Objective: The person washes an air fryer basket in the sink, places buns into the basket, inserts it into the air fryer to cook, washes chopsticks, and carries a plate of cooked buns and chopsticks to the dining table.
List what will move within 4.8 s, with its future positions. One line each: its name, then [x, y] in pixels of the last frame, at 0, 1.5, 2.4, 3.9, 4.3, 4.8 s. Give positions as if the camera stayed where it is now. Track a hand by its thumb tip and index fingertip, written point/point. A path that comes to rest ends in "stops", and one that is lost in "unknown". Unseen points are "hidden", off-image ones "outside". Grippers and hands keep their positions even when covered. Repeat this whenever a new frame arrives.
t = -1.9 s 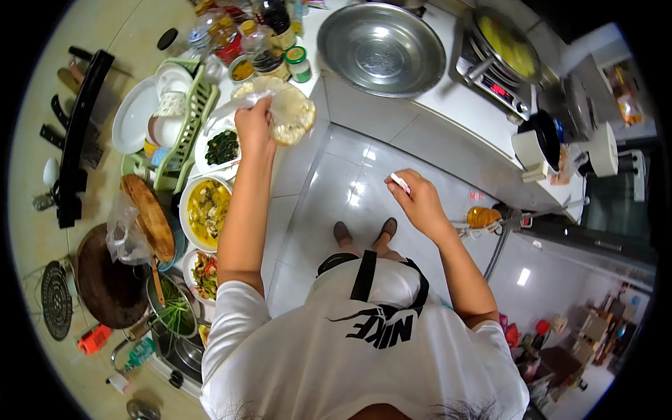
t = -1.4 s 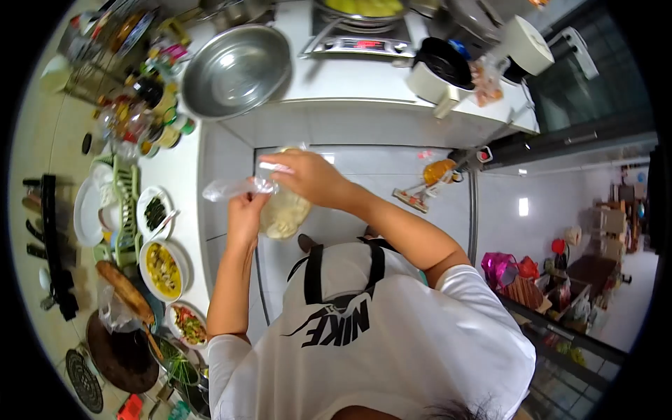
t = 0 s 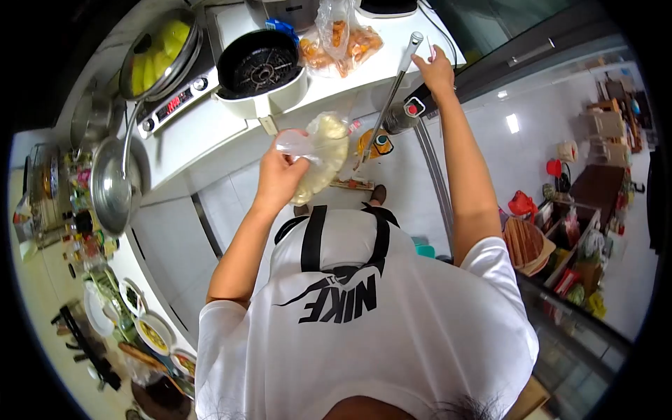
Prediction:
clear plastic bun bag: [320, 155] [385, 148] [439, 53] [425, 39] [419, 40] [426, 34]
pair of white chopsticks: [432, 50] [522, 97] [484, 57] [440, 19] [450, 25] [464, 34]
mop with metal handle: [383, 113] [494, 128] [453, 81] stops
left hand: [305, 156]/[304, 137] [373, 147]/[368, 131] [437, 46]/[435, 28] [413, 21]/[411, 24] [408, 29]/[408, 29] [411, 36]/[408, 28]
right hand: [411, 56]/[435, 48] [515, 94]/[512, 94] [474, 55]/[469, 52] [434, 21]/[432, 23] [416, 35]/[419, 34] [449, 22]/[444, 23]

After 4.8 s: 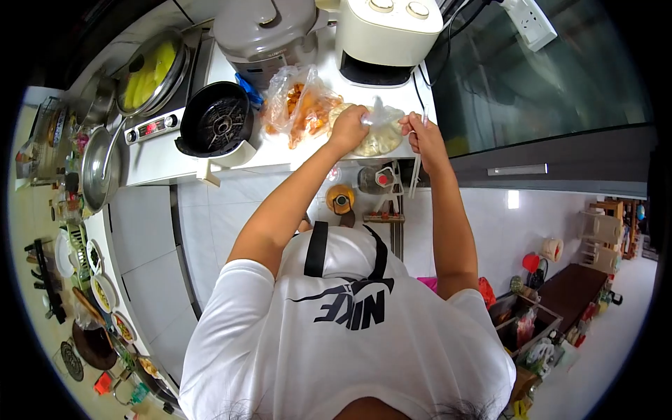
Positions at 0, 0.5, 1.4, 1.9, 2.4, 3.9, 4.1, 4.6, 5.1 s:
clear plastic bun bag: [378, 130] [372, 128] [368, 129] [379, 127] [383, 129] [366, 127] [364, 126] stops
pair of white chopsticks: [421, 142] [418, 118] [425, 152] [435, 148] [440, 143] [415, 145] [403, 129] [370, 124] [360, 144]
left hand: [365, 126]/[366, 115] [345, 121]/[346, 115] [322, 109]/[322, 109] [355, 148]/[355, 134] [355, 144]/[357, 135] [316, 123]/[326, 104] [317, 125]/[323, 106] [316, 141]/[319, 113] [311, 130]/[323, 111]
right hand: [406, 123]/[402, 122] [408, 116]/[409, 118] [424, 120]/[420, 116] [435, 118]/[430, 117] [437, 119]/[433, 117] [409, 130]/[408, 130] [413, 125]/[402, 130] [390, 119]/[378, 122] [363, 149]/[361, 148]

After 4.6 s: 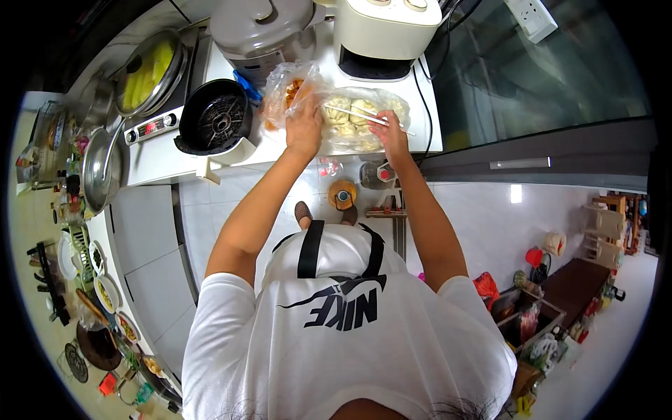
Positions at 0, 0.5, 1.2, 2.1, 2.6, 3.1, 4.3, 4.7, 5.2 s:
clear plastic bun bag: [359, 118] [361, 117] [353, 120] [354, 120] [325, 118] [325, 118] [363, 120] stops
pair of white chopsticks: [370, 119] [359, 138] [368, 122] [379, 126] [308, 94] [224, 101] [397, 126] [400, 129] [382, 134]
white pleated bun: [362, 110] [362, 110] [362, 110] [352, 115] [264, 101] [207, 110] [216, 104] stops
left hand: [316, 136]/[318, 108] [310, 126]/[322, 106] [311, 138]/[312, 108] [311, 125]/[314, 98] [286, 156]/[286, 140] [231, 196]/[227, 184] [338, 138]/[342, 126] [348, 111]/[351, 95] [344, 105]/[349, 92]
right hand: [390, 113]/[378, 116] [362, 144]/[360, 142] [383, 111]/[374, 116] [412, 128]/[406, 131] [334, 82]/[326, 90] [237, 86]/[234, 92] [425, 122]/[407, 127] [430, 129]/[411, 134] [388, 129]/[381, 134]

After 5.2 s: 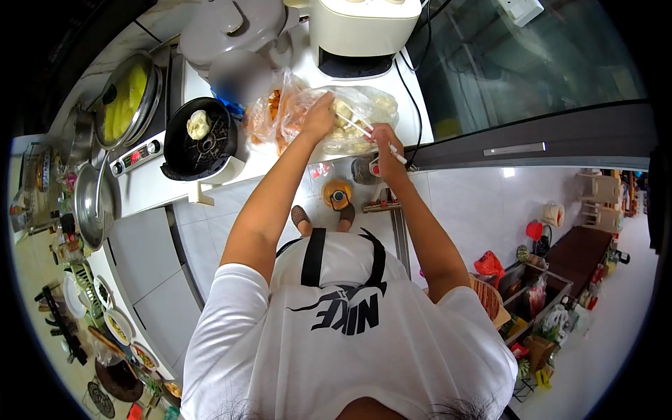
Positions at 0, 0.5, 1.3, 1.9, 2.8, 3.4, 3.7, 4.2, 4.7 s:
pair of white chopsticks: [373, 136] [364, 147] [378, 138] [276, 124] [199, 125] [368, 140] [383, 142] [381, 142] [391, 143]
white pleated bun: [342, 112] [340, 116] [351, 117] [254, 121] [185, 146] stops
white pleated bun: hidden hidden hidden hidden hidden [331, 135] [331, 135] [353, 131] [339, 131]
left hand: [329, 109]/[333, 95] [329, 113]/[337, 103] [336, 111]/[344, 95] [251, 156]/[261, 142] [215, 190]/[224, 178] [321, 159]/[324, 147] [324, 144]/[326, 154] [333, 131]/[333, 138] [325, 137]/[328, 136]
right hand: [379, 131]/[372, 137] [367, 146]/[365, 147] [401, 137]/[394, 142] [316, 114]/[310, 124] [203, 96]/[199, 121] [384, 124]/[371, 139] [411, 132]/[390, 141] [409, 134]/[392, 142] [420, 141]/[403, 146]

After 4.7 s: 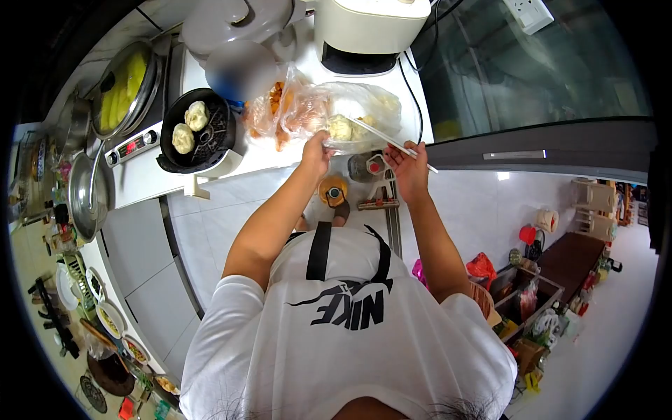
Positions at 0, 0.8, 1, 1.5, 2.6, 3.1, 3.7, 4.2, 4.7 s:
pair of white chopsticks: [393, 143] [374, 145] [376, 145] [279, 130] [272, 114] [389, 154] [443, 140] [418, 129] [435, 135]
white pleated bun: [340, 128] [346, 128] [348, 126] [246, 126] [205, 146] stops
left hand: [326, 133]/[329, 132] [322, 129]/[334, 129] [315, 132]/[324, 130] [294, 145]/[306, 142] [290, 158]/[298, 158] [335, 144]/[337, 154] [356, 137]/[351, 143] [375, 132]/[375, 151] [376, 99]/[372, 102]
right hand: [422, 142]/[405, 146] [403, 155]/[397, 157] [400, 156]/[392, 156] [320, 120]/[312, 128] [305, 79]/[288, 106] [396, 141]/[389, 154] [454, 130]/[438, 136] [423, 128]/[417, 132] [448, 126]/[436, 132]

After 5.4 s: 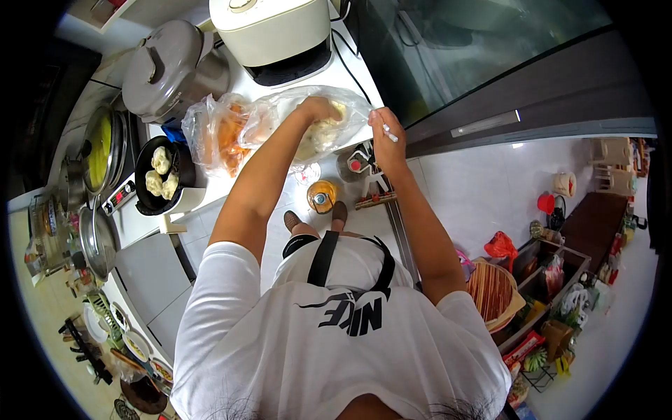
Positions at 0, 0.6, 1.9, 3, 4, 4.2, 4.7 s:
clear plastic bun bag: [320, 123] [314, 126] [314, 126] [291, 133] [299, 126] [297, 133] [300, 148]
pair of white chopsticks: [384, 128] [369, 115] [314, 168] [337, 169] [339, 155] [327, 155] [336, 147]
white pleated bun: [335, 111] [311, 112] [169, 157] [164, 159] stops
white bun with browned base: [323, 134] [323, 134] [323, 134] [322, 139] [303, 122] [301, 128] [296, 128]
left hand: [337, 124]/[328, 114] [317, 121]/[307, 112] [167, 154]/[159, 140] [306, 158]/[298, 129] [295, 121]/[300, 117] [297, 121]/[296, 118] [295, 121]/[291, 121]
right hand: [375, 112]/[375, 119] [370, 104]/[366, 111] [308, 153]/[309, 156] [342, 157]/[340, 169] [350, 146]/[338, 151] [328, 142]/[327, 151] [343, 134]/[336, 150]

